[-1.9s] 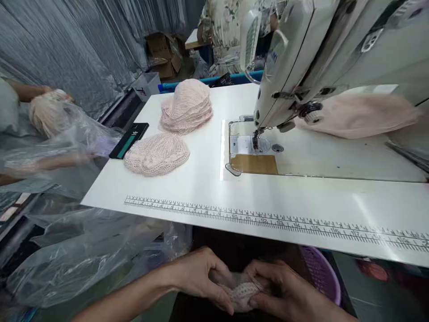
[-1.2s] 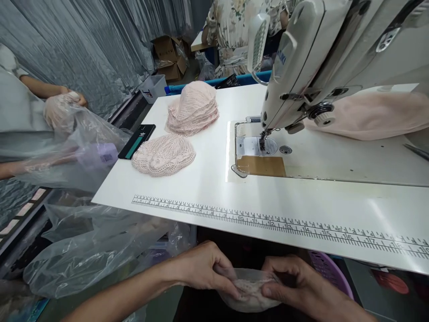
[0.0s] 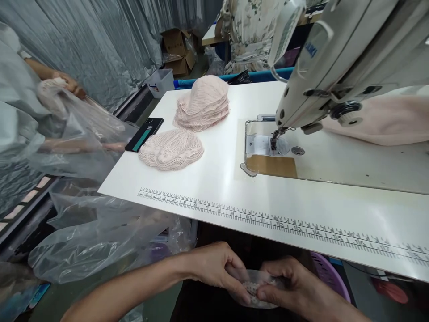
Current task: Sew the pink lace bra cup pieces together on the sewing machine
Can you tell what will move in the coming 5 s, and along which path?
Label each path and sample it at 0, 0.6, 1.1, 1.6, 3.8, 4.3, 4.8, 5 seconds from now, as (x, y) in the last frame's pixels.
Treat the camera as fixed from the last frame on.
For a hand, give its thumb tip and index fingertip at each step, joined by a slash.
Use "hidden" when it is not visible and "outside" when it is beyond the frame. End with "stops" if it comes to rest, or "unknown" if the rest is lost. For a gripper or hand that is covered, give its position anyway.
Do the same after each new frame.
left hand: (257, 311)/(251, 291) (256, 310)/(250, 298) (251, 305)/(251, 286) (246, 307)/(242, 287) (266, 308)/(256, 292) (260, 298)/(256, 288) (255, 282)/(263, 285) (260, 288)/(260, 285)
right hand: (254, 294)/(272, 303) (267, 298)/(271, 301) (260, 288)/(271, 299) (259, 292)/(266, 297) unknown

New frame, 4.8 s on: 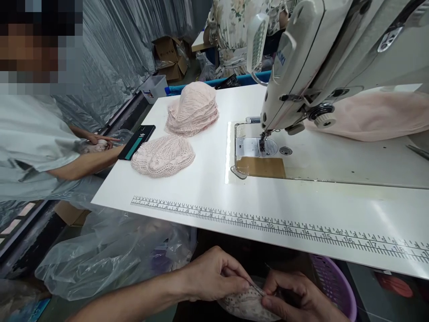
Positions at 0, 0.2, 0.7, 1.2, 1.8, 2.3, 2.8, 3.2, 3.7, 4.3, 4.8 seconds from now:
pink lace bra cup piece: (248, 302) (249, 302) (252, 296) (252, 292) (249, 287) (253, 290) (253, 291) (252, 290) (253, 292) (250, 296) (251, 295)
left hand: (248, 287)/(256, 289) (252, 293)/(254, 290) (254, 299)/(252, 289) (254, 292)/(251, 283) (257, 284)/(255, 271) (263, 292)/(254, 275) (262, 296)/(254, 282) (261, 297)/(250, 276) (245, 288)/(248, 289) (250, 293)/(251, 290) (239, 303)/(245, 286)
right hand: (258, 293)/(270, 308) (257, 289)/(271, 307) (257, 288)/(270, 302) (259, 282)/(267, 297) (258, 274)/(260, 280) (256, 272)/(258, 282) (258, 275)/(264, 289) (257, 278)/(261, 285) (261, 281)/(272, 295) (262, 282)/(273, 296) (265, 284)/(277, 297)

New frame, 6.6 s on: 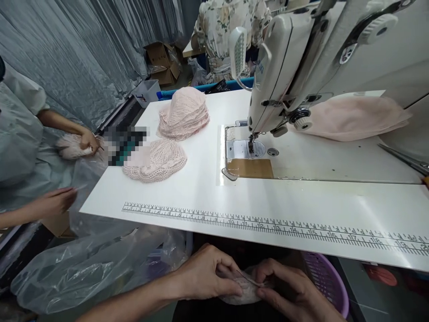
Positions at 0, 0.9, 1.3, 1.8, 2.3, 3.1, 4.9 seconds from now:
pink lace bra cup piece: (244, 288) (243, 286) (243, 288) (244, 289) (247, 292) (241, 292) (230, 305)
left hand: (244, 295)/(246, 283) (244, 293)/(244, 278) (245, 297)/(248, 280) (245, 299)/(241, 280) (251, 302)/(243, 288) (241, 300)/(239, 282) (235, 318)/(240, 284)
right hand: (257, 286)/(259, 291) (256, 282)/(260, 291) (255, 276)/(260, 285) (248, 278)/(257, 291) (244, 274)/(250, 288) (251, 290)/(258, 288) unknown

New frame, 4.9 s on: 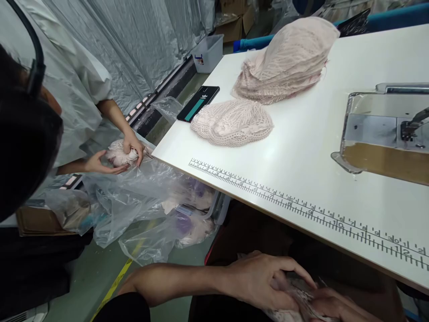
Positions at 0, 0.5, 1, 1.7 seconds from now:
pink lace bra cup piece: (294, 298) (302, 306) (311, 306) (334, 321)
left hand: (302, 314)/(314, 286) (303, 312)/(306, 276) (309, 305)/(314, 271) (326, 316)/(340, 295)

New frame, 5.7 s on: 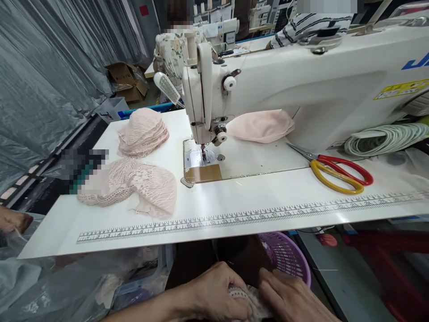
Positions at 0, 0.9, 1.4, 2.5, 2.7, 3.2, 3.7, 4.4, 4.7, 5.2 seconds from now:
pink lace bra cup piece: (248, 302) (235, 287) (235, 286) (237, 306) (241, 294) (235, 290) (238, 292) (241, 297) (245, 299) (240, 294)
left hand: (246, 312)/(245, 318) (226, 276)/(238, 285) (232, 278)/(241, 286) (235, 308)/(240, 316) (242, 287)/(243, 290) (239, 277)/(238, 279) (244, 280)/(236, 292) (244, 292)/(230, 294) (254, 306)/(238, 302) (243, 290)/(236, 301)

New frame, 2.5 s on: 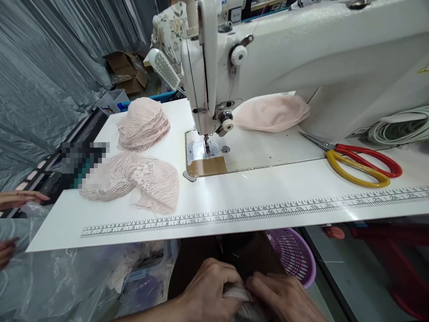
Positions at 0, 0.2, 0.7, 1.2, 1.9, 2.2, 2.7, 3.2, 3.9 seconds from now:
pink lace bra cup piece: (243, 302) (248, 290) (241, 287) (244, 289) (247, 294) (252, 297) (246, 291) (243, 298) (244, 280)
left hand: (241, 304)/(247, 313) (249, 284)/(249, 286) (245, 274)/(244, 275) (251, 276)/(242, 288) (251, 288)/(235, 290) (262, 305)/(244, 298) (250, 286)/(242, 297) (249, 292)/(237, 293) (249, 277)/(248, 278)
right hand: (263, 298)/(259, 307) (279, 268)/(269, 272) (249, 269)/(263, 284) (248, 267)/(252, 270) (253, 264)/(259, 278) (272, 255)/(273, 270) (250, 283)/(253, 274) (257, 275)/(262, 293) (275, 275)/(263, 254)

